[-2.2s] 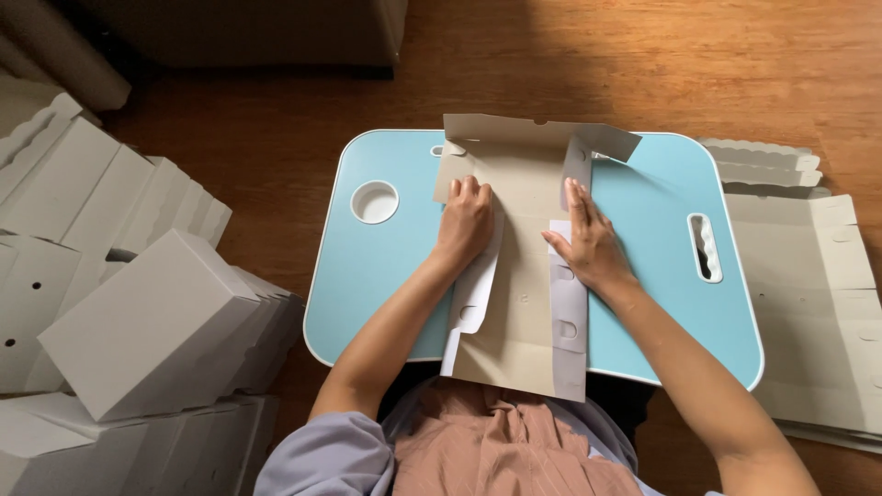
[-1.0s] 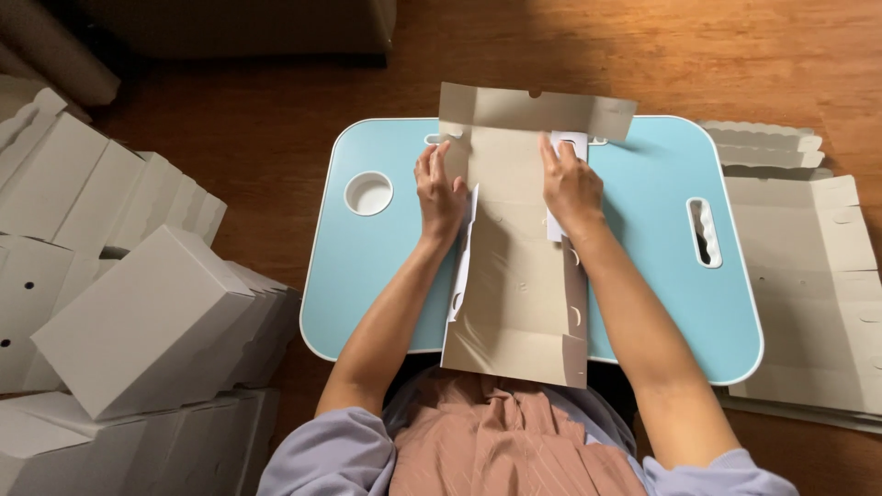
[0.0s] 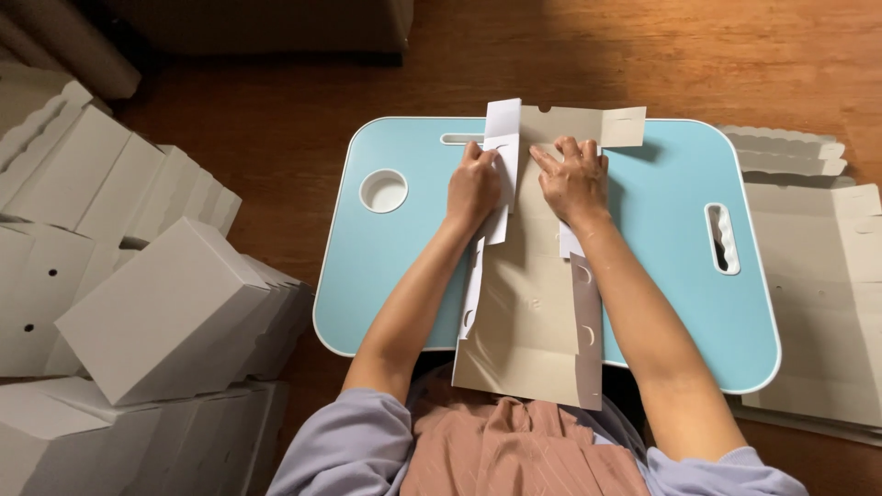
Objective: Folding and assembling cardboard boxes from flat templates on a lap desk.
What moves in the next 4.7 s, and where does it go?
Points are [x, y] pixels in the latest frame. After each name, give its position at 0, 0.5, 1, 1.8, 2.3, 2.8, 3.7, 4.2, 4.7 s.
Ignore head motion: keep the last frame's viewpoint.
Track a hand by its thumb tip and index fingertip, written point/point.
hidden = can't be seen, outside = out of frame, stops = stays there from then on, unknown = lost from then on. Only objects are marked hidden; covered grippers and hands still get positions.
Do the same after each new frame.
left hand: [487, 166]/[496, 156] [496, 175]/[501, 150] [492, 174]/[501, 147] [525, 178]/[503, 142] [529, 182]/[502, 146] [529, 184]/[505, 150] [513, 173]/[506, 112] [516, 175]/[512, 142] [517, 164]/[501, 131]
right hand: [547, 170]/[534, 152] [596, 152]/[650, 111] [556, 164]/[568, 124] [536, 166]/[559, 137] [544, 158]/[582, 131] [539, 160]/[569, 135] [538, 166]/[560, 133] [542, 164]/[563, 137] [539, 166]/[556, 141]

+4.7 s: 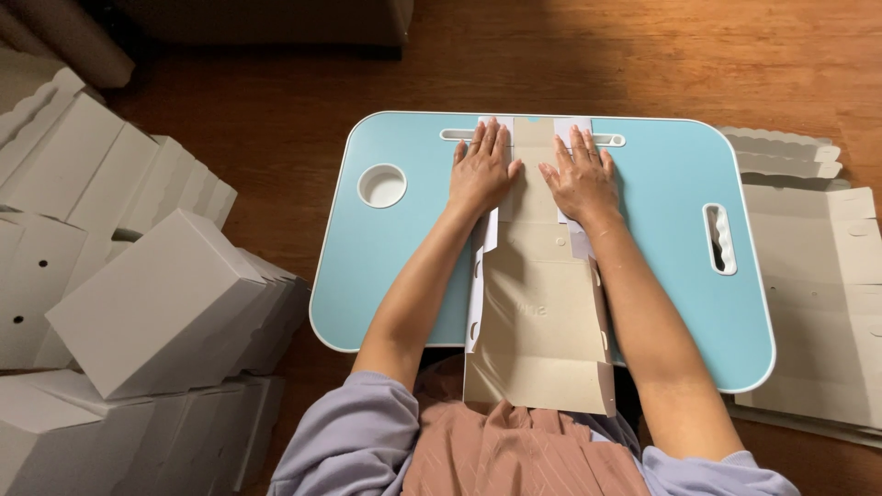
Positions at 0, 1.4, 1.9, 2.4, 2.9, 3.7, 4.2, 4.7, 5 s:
white and beige cardboard box template: [535, 252] [536, 254] [542, 250] [553, 247] [549, 242] [553, 236] [550, 230] [540, 213] [541, 209]
left hand: [518, 162]/[502, 128] [453, 244]/[456, 212] [478, 367]/[462, 301] [498, 387]/[478, 336] [484, 369]/[475, 354] [504, 364]/[513, 361] [502, 370]/[501, 365] [495, 357]/[510, 336] [492, 349]/[506, 326]
right hand: [541, 165]/[558, 139] [549, 155]/[572, 131] [567, 141]/[571, 123] [664, 169]/[652, 158] [634, 391]/[643, 331] [598, 393]/[610, 355] [604, 362]/[608, 342] [598, 346]/[597, 318] [603, 341]/[601, 314]

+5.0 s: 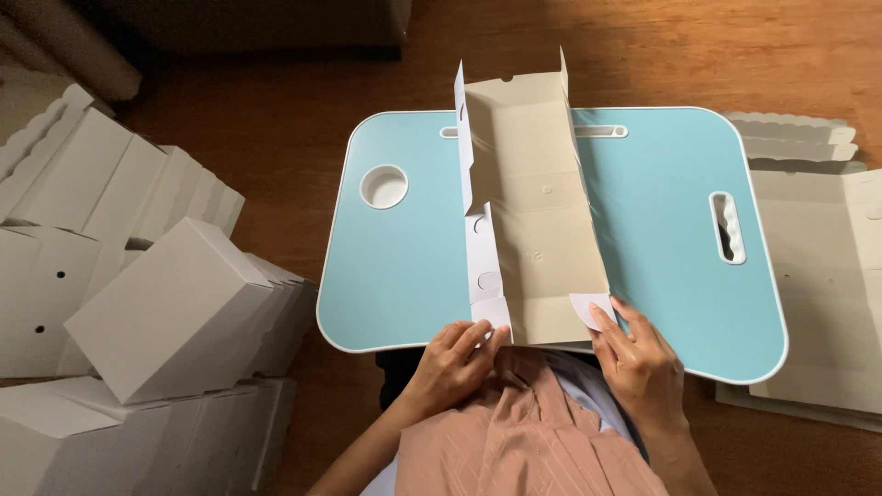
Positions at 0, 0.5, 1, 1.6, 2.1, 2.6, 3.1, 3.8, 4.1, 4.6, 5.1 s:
left hand: [490, 348]/[501, 325] [488, 349]/[502, 329] [481, 325]/[499, 311] [478, 288]/[475, 285] [475, 285]/[467, 299] [459, 289]/[465, 271] [539, 317]/[529, 295] [570, 325]/[583, 309] [566, 322]/[578, 301] [559, 321]/[575, 301] [566, 319]/[592, 299]
right hand: [601, 334]/[597, 307] [608, 333]/[603, 304] [601, 330]/[600, 307] [602, 321]/[599, 307] [604, 320]/[600, 307] [603, 307]/[628, 340] [580, 303]/[609, 340] [597, 299]/[584, 298] [587, 310]/[580, 297] [574, 320]/[577, 293] [583, 310]/[603, 284]

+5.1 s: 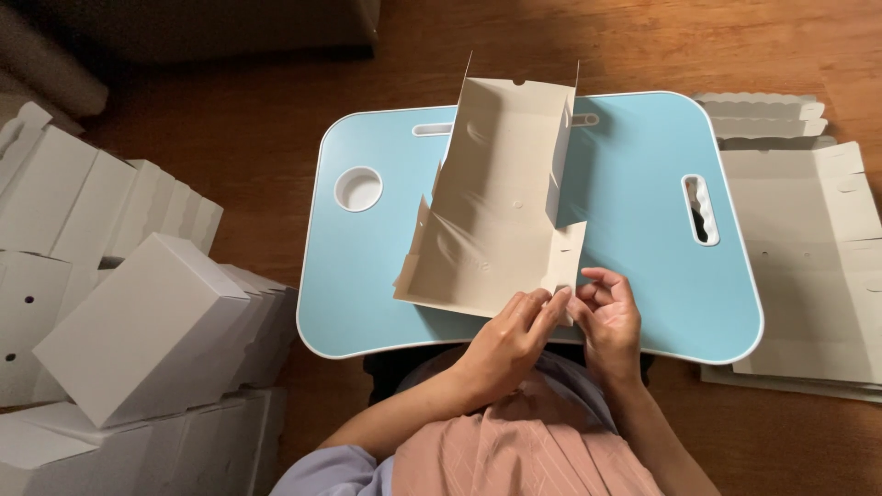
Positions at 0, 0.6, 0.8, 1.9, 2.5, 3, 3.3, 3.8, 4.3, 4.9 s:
white and beige cardboard box template: [499, 207] [502, 207] [501, 209] [519, 216] [520, 208] [517, 209] [517, 208] [516, 206] [518, 202] [519, 199]
left hand: [546, 311]/[570, 289] [546, 320]/[580, 298] [489, 285]/[510, 260] [485, 311]/[478, 285] [467, 316]/[468, 285] [477, 317]/[477, 295] [480, 320]/[479, 298] [479, 318]/[478, 297] [490, 300]/[482, 277] [502, 299]/[502, 284]
right hand: [564, 299]/[584, 272] [561, 306]/[569, 284] [559, 305]/[567, 283] [500, 344]/[493, 321] [483, 333]/[477, 301] [496, 328]/[491, 300] [497, 332]/[484, 301] [497, 331]/[491, 304] [505, 313]/[495, 290] [504, 309]/[494, 292]

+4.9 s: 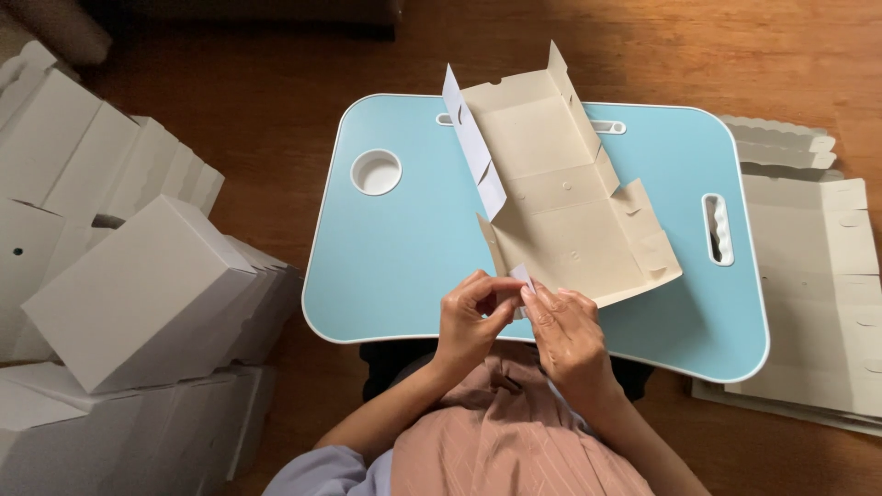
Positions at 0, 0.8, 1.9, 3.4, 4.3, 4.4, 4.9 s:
white and beige cardboard box template: [554, 201] [558, 200] [550, 196] [545, 206] [538, 204] [538, 203] [532, 165]
left hand: [521, 299]/[524, 284] [514, 302]/[516, 293] [508, 292]/[500, 262] [494, 279]/[497, 259] [597, 161]/[585, 145] [581, 162]/[579, 150] [587, 153]/[614, 134]
right hand: [527, 308]/[520, 289] [522, 321]/[517, 289] [516, 319]/[509, 284] [519, 313]/[505, 294] [622, 192]/[619, 200] [621, 193]/[617, 203] [614, 181]/[617, 167]

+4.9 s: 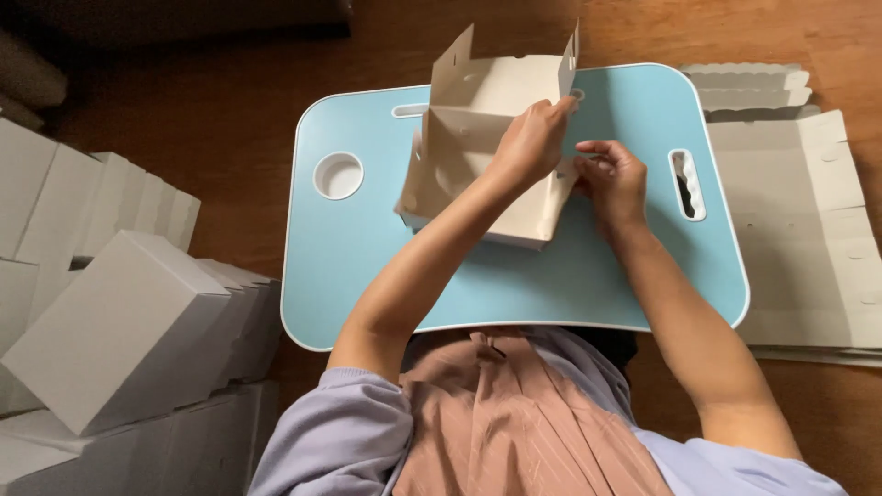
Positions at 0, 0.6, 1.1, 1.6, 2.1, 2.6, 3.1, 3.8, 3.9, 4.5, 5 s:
white and beige cardboard box template: [493, 154] [474, 145] [468, 149] [474, 148] [475, 145] [473, 146] [481, 153] [498, 158] [513, 158] [539, 161] [541, 157]
left hand: [547, 134]/[571, 112] [541, 146]/[541, 136] [528, 148]/[537, 109] [538, 151]/[554, 116] [539, 152]/[560, 124] [543, 153]/[553, 123] [553, 160]/[570, 125] [440, 151]/[425, 112] [447, 158]/[439, 122] [472, 178]/[471, 145] [496, 192]/[465, 121]
right hand: [579, 160]/[581, 145] [554, 132]/[566, 113] [549, 146]/[558, 121] [542, 144]/[544, 143] [546, 143]/[549, 138] [553, 137]/[562, 131] [557, 132]/[555, 143] [568, 138]/[564, 135] [578, 136]/[575, 131] [622, 105]/[619, 98] [475, 166]/[476, 157]

